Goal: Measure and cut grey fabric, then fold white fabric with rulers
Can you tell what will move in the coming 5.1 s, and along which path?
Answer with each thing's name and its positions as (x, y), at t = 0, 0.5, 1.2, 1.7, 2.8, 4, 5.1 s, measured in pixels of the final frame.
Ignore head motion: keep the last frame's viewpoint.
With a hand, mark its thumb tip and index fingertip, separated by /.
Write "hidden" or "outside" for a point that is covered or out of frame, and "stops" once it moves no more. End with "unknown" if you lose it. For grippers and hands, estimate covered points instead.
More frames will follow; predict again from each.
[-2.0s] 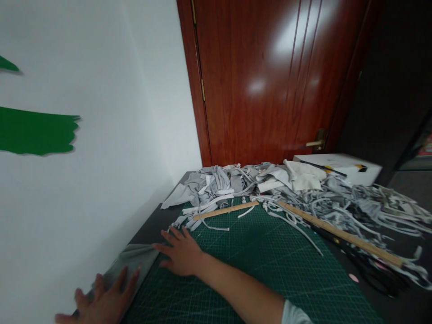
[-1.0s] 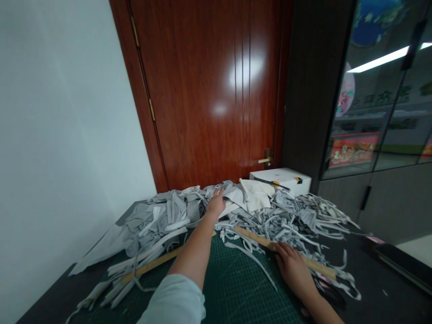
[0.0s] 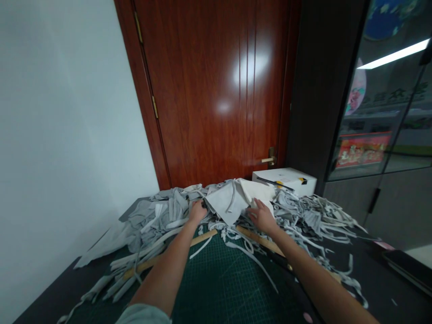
cream white fabric piece: (258, 193) (256, 192) outside outside outside outside outside
left hand: (208, 204)/(205, 200) (224, 198)/(217, 188) (160, 274)/(167, 248) outside (187, 286)/(184, 265) (183, 300)/(184, 277) (184, 282)/(191, 277)
right hand: (252, 215)/(247, 210) (254, 163)/(253, 161) (271, 202)/(272, 201) outside (226, 284)/(233, 263) (227, 305)/(217, 293) (229, 312)/(216, 294)

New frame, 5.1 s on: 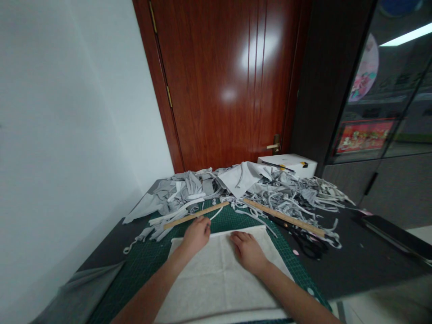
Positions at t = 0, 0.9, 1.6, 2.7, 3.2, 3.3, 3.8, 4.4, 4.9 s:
cream white fabric piece: (223, 274) (225, 264) stops
wooden ruler: (282, 217) (281, 216) (290, 214) (294, 206) (226, 261) (220, 267) (220, 250) (221, 235) (222, 233)
left hand: (205, 229)/(209, 228) (209, 257)/(213, 241) unknown
right hand: (238, 248)/(228, 238) (290, 219)/(285, 217) (296, 214)/(292, 214) (297, 209)/(295, 210) (234, 267)/(231, 258) (229, 276)/(224, 264) (228, 252)/(221, 248) (229, 237)/(224, 236) (229, 235)/(227, 236)

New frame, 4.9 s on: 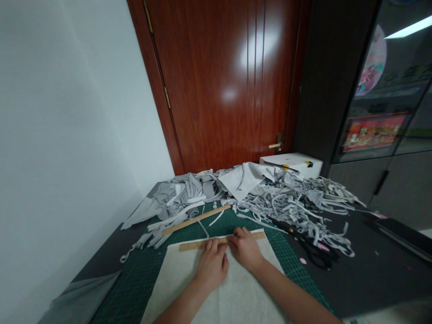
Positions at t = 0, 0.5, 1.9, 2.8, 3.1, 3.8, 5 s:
wooden ruler: (222, 240) (221, 239) (222, 238) (220, 238) (220, 236) (202, 287) (208, 245)
left hand: (223, 258)/(228, 249) (220, 250)/(222, 238) (227, 264)/(231, 241) (249, 312)/(257, 286) (242, 297)/(246, 278) outside/(248, 318) (208, 264)/(207, 246)
right hand: (230, 241)/(228, 243) (233, 242)/(228, 242) (244, 233)/(240, 230) (236, 236)/(233, 232) (236, 235)/(232, 234) (230, 281)/(219, 274) (227, 243)/(221, 243)

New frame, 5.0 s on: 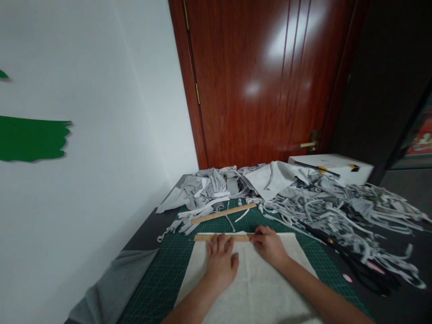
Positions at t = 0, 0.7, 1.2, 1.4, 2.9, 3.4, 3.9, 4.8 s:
cream white fabric piece: (246, 279) (246, 279) (246, 279) (246, 279) (246, 276) (255, 267) (263, 258) (279, 267)
wooden ruler: (235, 238) (241, 238) (238, 236) (239, 238) (236, 215) (271, 213) (259, 234) (288, 270)
left hand: (235, 255)/(234, 238) (243, 263)/(239, 240) (244, 260)/(240, 239) (246, 271)/(248, 249) (295, 291)/(285, 261) unknown
right hand: (254, 239)/(248, 238) (274, 251)/(267, 238) (272, 263)/(261, 242) (265, 252)/(256, 240) (263, 230)/(257, 224) (281, 244)/(277, 231) (285, 255)/(273, 242) outside/(317, 298)

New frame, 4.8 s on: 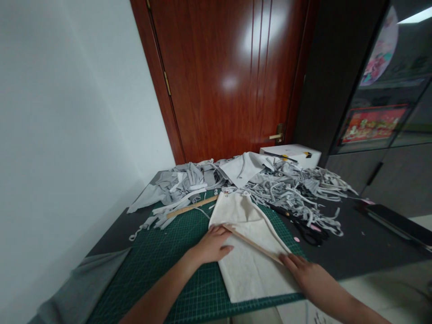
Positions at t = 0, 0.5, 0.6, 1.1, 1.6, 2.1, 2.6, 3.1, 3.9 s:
cream white fabric piece: (248, 245) (247, 255) (246, 251) (241, 234) (241, 235) (240, 231) (240, 237) (241, 239) (231, 248)
wooden ruler: (255, 246) (242, 230) (229, 228) (222, 207) (233, 222) (241, 236) (250, 241) (252, 249) (240, 263)
left hand: (232, 252)/(238, 234) (219, 277)/(222, 239) unknown
right hand: (301, 274)/(276, 262) (255, 246)/(245, 235) (243, 239)/(234, 230) (235, 214)/(233, 210) (249, 228)/(247, 221) (263, 238)/(257, 234) (263, 248)/(254, 234) (268, 255)/(258, 241) (257, 270)/(246, 253)

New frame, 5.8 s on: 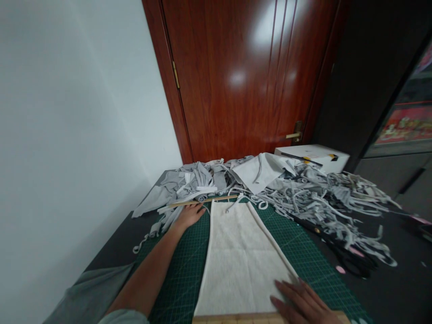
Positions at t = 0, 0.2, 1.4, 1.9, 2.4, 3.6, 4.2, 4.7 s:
wooden ruler: (260, 319) (260, 319) (260, 319) (260, 319) (260, 319) outside outside outside
wooden ruler: (203, 201) (203, 200) (201, 195) (191, 196) (188, 200) hidden hidden hidden
left hand: (205, 210)/(205, 204) (202, 202)/(199, 202) (235, 202)/(236, 198) (217, 195)/(216, 191) (223, 188)/(222, 185) (215, 264)/(218, 244) (209, 317)/(218, 285) outside/(215, 292)
right hand: outside/(269, 301) (271, 315)/(255, 294) unknown

